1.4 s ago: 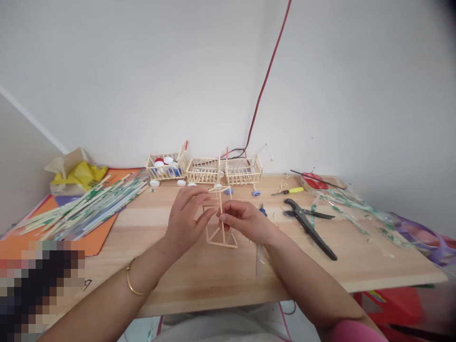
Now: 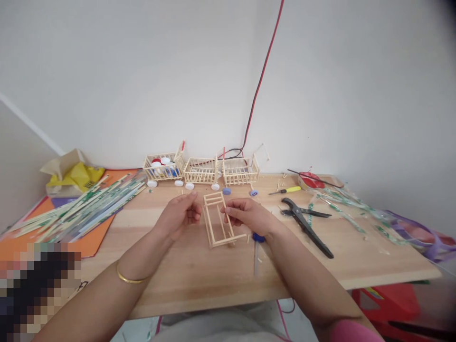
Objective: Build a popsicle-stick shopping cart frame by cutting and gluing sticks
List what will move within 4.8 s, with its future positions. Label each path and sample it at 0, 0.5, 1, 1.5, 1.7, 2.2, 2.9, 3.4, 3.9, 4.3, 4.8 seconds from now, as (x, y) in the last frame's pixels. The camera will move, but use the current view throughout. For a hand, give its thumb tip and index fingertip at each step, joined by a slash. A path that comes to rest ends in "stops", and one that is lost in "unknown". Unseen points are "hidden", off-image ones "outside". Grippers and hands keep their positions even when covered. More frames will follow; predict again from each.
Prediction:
left hand: (200, 193)/(196, 206) (207, 208)/(196, 208) (213, 213)/(199, 211) (213, 213)/(197, 211) (213, 212)/(198, 211) (214, 214)/(199, 212) (186, 183)/(185, 194) (160, 204)/(158, 209) (136, 225)/(122, 250) (144, 190)/(136, 202) (173, 187)/(172, 198)
right hand: (223, 209)/(222, 215) (232, 200)/(233, 205) (218, 203)/(219, 204) (214, 205)/(216, 209) (214, 205)/(215, 210) (229, 188)/(243, 204) (267, 224)/(272, 236) (253, 248)/(261, 261) (261, 258)/(266, 270) (257, 258)/(259, 266) (263, 251)/(262, 249)

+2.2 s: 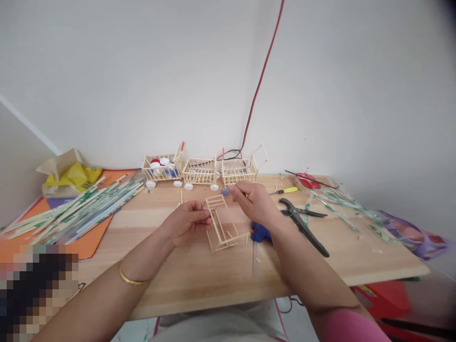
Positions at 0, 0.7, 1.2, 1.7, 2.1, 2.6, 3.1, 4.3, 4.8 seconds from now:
left hand: (214, 214)/(199, 212) (186, 183)/(185, 194) (160, 204)/(158, 209) (137, 225)/(122, 250) (144, 190)/(136, 202) (173, 187)/(172, 199) unknown
right hand: (229, 188)/(242, 204) (266, 224)/(270, 236) (252, 248)/(260, 260) (260, 257)/(265, 269) (256, 258)/(258, 265) (262, 250)/(261, 249) (267, 249)/(266, 247) (274, 248)/(271, 247) (274, 247)/(271, 247)

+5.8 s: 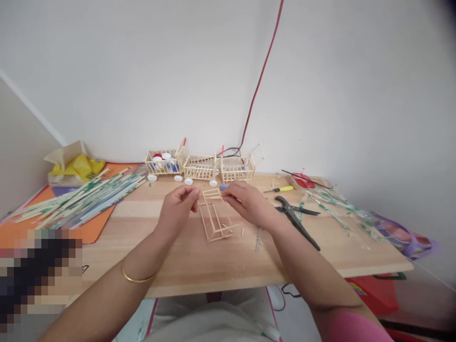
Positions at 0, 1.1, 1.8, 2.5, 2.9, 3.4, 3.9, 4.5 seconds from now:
unfinished wooden stick cart frame: (215, 217) (217, 216) (218, 215) (217, 215) (232, 227) stops
short wooden stick: (210, 195) (212, 201) (216, 201) (214, 202) (220, 198) (240, 221) (251, 264) (270, 244)
left hand: (202, 193)/(201, 199) (210, 201)/(206, 209) (212, 203)/(208, 209) (211, 202)/(206, 209) (211, 201)/(213, 195) (236, 228)/(239, 230) (251, 269)/(249, 276) (273, 251)/(267, 250)
right hand: (226, 197)/(223, 200) (220, 200)/(219, 204) (228, 201)/(226, 202) (228, 202)/(227, 203) (239, 207)/(236, 208) (250, 225)/(247, 222) (308, 230)/(304, 230) (298, 228)/(303, 211)

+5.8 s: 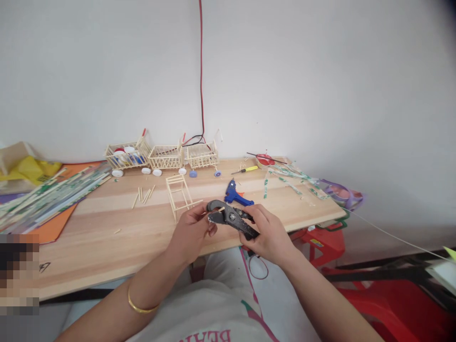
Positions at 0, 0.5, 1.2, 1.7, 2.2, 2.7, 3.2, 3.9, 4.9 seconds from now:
short wooden stick: (215, 212) (216, 210) (224, 205) (231, 205) (230, 195) (232, 194) (232, 196) (230, 192) (175, 179)
black cutting pliers: (232, 218) (231, 218) (236, 216) (241, 214) (241, 201) (243, 202) (244, 203) (244, 201) (263, 193)
left hand: (220, 214)/(220, 214) (214, 215)/(219, 215) (222, 210)/(221, 215) (231, 207)/(229, 213) (229, 198)/(229, 203) (232, 200)/(232, 204) (232, 200)/(232, 205) (232, 199)/(232, 205) (173, 187)/(178, 183)
right hand: (247, 230)/(241, 212) (245, 231)/(238, 214) (236, 232)/(241, 223) (243, 226)/(250, 225) (242, 213)/(249, 211) (246, 213)/(254, 209) (246, 212)/(253, 210) (246, 211)/(253, 210) (255, 184)/(260, 173)

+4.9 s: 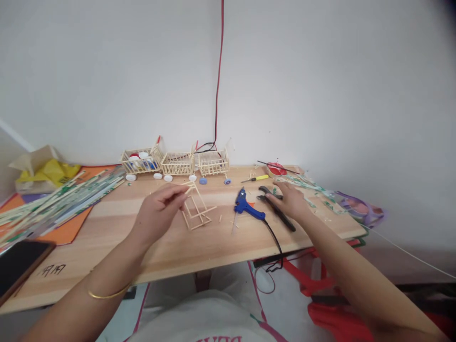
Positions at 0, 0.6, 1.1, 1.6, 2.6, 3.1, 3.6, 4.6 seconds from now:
left hand: (187, 197)/(191, 193) (189, 191)/(190, 190) (186, 191)/(190, 189) (188, 193)/(187, 184) (189, 190)/(187, 200) stops
right hand: (268, 195)/(272, 184) (202, 188)/(196, 185) (248, 202)/(248, 194) (197, 189)/(196, 191) (198, 190)/(196, 194) (201, 188)/(203, 195) (195, 189)/(202, 196) (195, 192)/(201, 194)

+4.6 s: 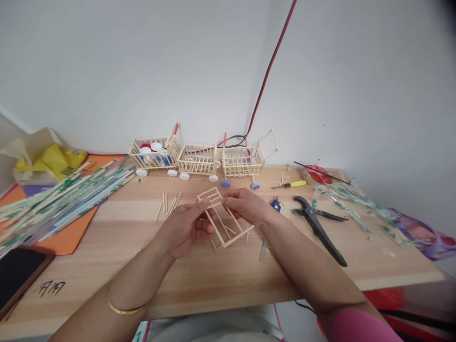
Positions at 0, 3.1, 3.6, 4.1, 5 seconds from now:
short wooden stick: (215, 204) (219, 208) (219, 205) (220, 208) (226, 217)
blue hot glue gun: (275, 205) (269, 215) (249, 185) (250, 182) (331, 234)
left hand: (210, 200)/(214, 213) (215, 213)/(214, 218) (215, 211)/(214, 214) (216, 217)/(218, 222) (240, 233)/(230, 234)
right hand: (221, 204)/(228, 208) (262, 223)/(270, 233) (227, 205)/(232, 195) (228, 200)/(237, 199) (288, 261)/(295, 249)

